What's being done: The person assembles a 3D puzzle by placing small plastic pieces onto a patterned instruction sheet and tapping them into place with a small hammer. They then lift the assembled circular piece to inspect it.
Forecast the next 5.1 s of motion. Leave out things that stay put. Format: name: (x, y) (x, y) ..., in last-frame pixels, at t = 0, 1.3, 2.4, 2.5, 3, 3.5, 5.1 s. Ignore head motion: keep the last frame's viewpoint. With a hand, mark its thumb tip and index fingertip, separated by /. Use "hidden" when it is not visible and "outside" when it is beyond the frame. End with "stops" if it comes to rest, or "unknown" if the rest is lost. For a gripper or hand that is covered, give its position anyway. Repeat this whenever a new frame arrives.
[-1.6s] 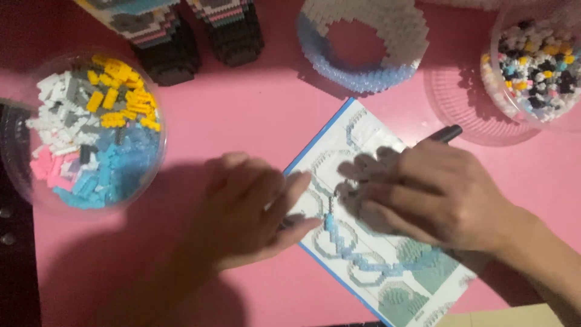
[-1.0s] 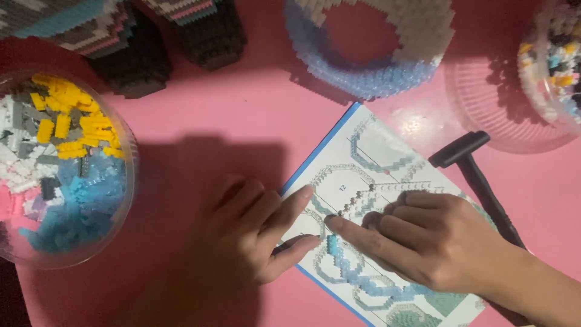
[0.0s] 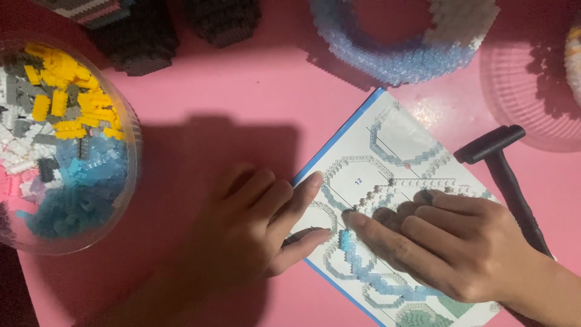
thin white and blue brick ring: (415, 241) (412, 242) (413, 239) (413, 239) (413, 240) (415, 240) (421, 252)
left hand: (335, 233)/(314, 177) (339, 232)/(321, 173) (336, 229)/(323, 170) (336, 230)/(324, 170) (335, 229)/(326, 166) (334, 228)/(325, 167) (345, 252)/(339, 199)
right hand: (374, 214)/(354, 210) (366, 219)/(364, 201) (383, 213)/(376, 195) (389, 216)/(376, 195) (394, 215)/(374, 195) (408, 231)/(387, 199) (567, 193)/(552, 164)

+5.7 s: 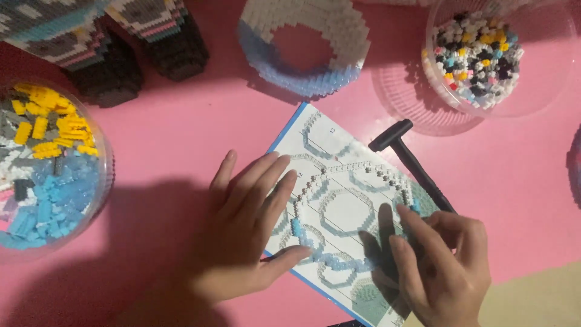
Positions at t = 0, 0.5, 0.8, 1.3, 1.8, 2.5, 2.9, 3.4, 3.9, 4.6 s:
left hand: (311, 251)/(293, 179) (313, 239)/(306, 188) (309, 243)/(309, 184) (309, 244)/(308, 186) (306, 247)/(311, 187) (311, 245)/(305, 193) (310, 242)/(306, 191) (315, 240)/(303, 190) (313, 246)/(294, 204) (312, 241)/(293, 203)
right hand: (398, 232)/(408, 209) (407, 206)/(412, 177) (385, 206)/(399, 167) (398, 211)/(406, 178) (382, 221)/(401, 183) (385, 217)/(406, 188) (385, 216)/(406, 187) (389, 216)/(411, 190) (392, 210)/(418, 195) (384, 223)/(414, 194)

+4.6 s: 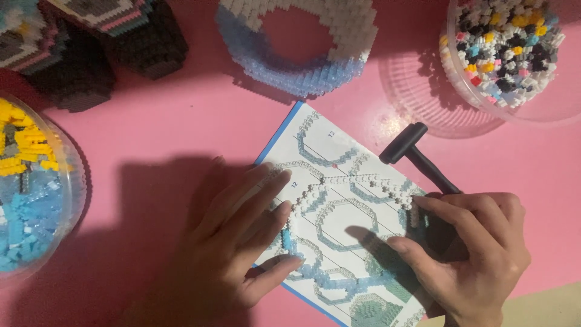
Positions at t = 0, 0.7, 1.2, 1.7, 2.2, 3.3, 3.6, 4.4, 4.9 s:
small black hammer: (428, 167) (428, 167) (428, 167) (428, 167) (428, 167) (447, 180) (443, 168) (448, 165) (362, 187)
thin white and blue brick ring: (351, 232) (354, 239) (345, 242) (341, 250) hidden (371, 249) (362, 247) (326, 259) (323, 262)
left hand: (306, 258)/(283, 218) (304, 262)/(284, 231) outside/(319, 218) outside/(325, 249) (383, 268)/(330, 182) (420, 283)/(379, 182) (419, 281)/(358, 177) (320, 313)/(245, 226) (317, 311)/(246, 225)
right hand: (387, 236)/(422, 204) (392, 273)/(426, 220) (347, 290)/(390, 200) (330, 299)/(352, 212) (328, 266)/(309, 205) (488, 206)/(482, 211) (470, 196)/(481, 188) (474, 221)/(494, 198) (397, 257)/(408, 239)

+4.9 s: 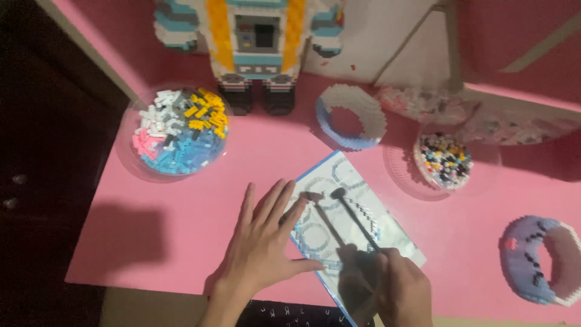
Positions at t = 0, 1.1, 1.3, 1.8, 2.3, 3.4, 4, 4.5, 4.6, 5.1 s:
small black hammer: (358, 222) (360, 220) (349, 217) (350, 222) (342, 230) (325, 250) (334, 266) (347, 280) (359, 288) (373, 291)
left hand: (323, 266)/(305, 196) (322, 266)/(300, 199) (322, 266)/(297, 206) (321, 264)/(298, 200) (323, 263)/(285, 186) (320, 261)/(291, 186) (318, 263)/(301, 191) (324, 269)/(301, 189) (324, 274)/(302, 189) (319, 241)/(304, 189)
right hand: (371, 274)/(380, 264) (384, 249)/(373, 261) (336, 255)/(355, 253) (346, 253)/(363, 254) (367, 260)/(354, 267) (347, 277)/(354, 275) (364, 298)/(367, 296) (377, 309)/(380, 315) (395, 317)/(385, 325) (406, 326)/outside

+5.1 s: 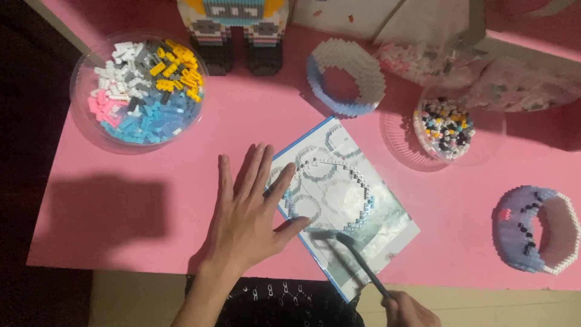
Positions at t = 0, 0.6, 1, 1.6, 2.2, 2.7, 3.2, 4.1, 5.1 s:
small black hammer: (363, 263) (401, 252) (400, 235) (365, 187) (311, 212) (340, 242) (422, 224) (463, 183) (463, 183)
thin white and blue brick ring: (329, 198) (332, 196) (329, 198) (327, 197) (330, 196) (341, 206) (348, 204) (347, 205) (352, 209)
left hand: (309, 218)/(292, 162) (372, 293)/(367, 224) (363, 308)/(351, 237) (360, 293)/(351, 235) (344, 298)/(335, 260) (357, 303)/(352, 275) (346, 239)/(337, 214) (310, 187)/(293, 175) (293, 213)/(291, 177)
right hand: (395, 297)/(386, 304) (419, 292)/(404, 298) (424, 275)/(412, 277) (360, 244)/(385, 237) (351, 255)/(352, 252) (387, 276)/(377, 290) (440, 266)/(425, 271) (334, 262)/(373, 175) (335, 253)/(380, 175)

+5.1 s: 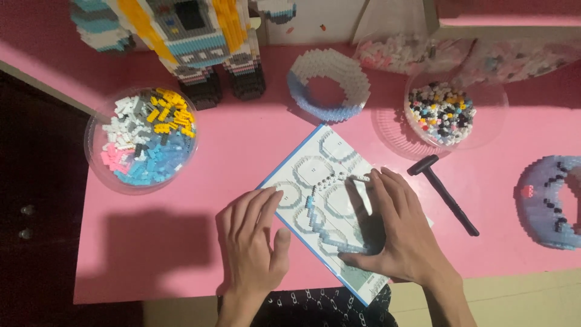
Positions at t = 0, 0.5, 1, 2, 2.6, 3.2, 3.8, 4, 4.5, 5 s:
thin white and blue brick ring: (350, 213) (395, 197) (398, 149) (420, 200) (406, 212) (335, 207) (327, 208) (328, 207) (333, 205) (337, 206)
white and blue brick dome: (329, 85) (329, 85) (329, 85) (334, 86) (339, 198) (331, 209) (328, 210) (329, 209) (333, 208) (336, 209)
left hand: (284, 229)/(284, 192) (306, 227)/(282, 193) (327, 165)/(288, 87) (328, 133)/(337, 34) (357, 236)/(330, 154) (276, 257)/(257, 180) (254, 224)/(281, 179) (250, 229)/(279, 181) (323, 263)/(273, 180) (324, 260)/(302, 168)
right hand: (342, 259)/(371, 175) (382, 241)/(450, 157) (382, 200)/(467, 102) (404, 251)/(486, 163) (398, 266)/(462, 167) (340, 261)/(360, 161) (331, 258)/(355, 162) (357, 267)/(377, 156) (384, 245)/(397, 178) (353, 256)/(364, 162)

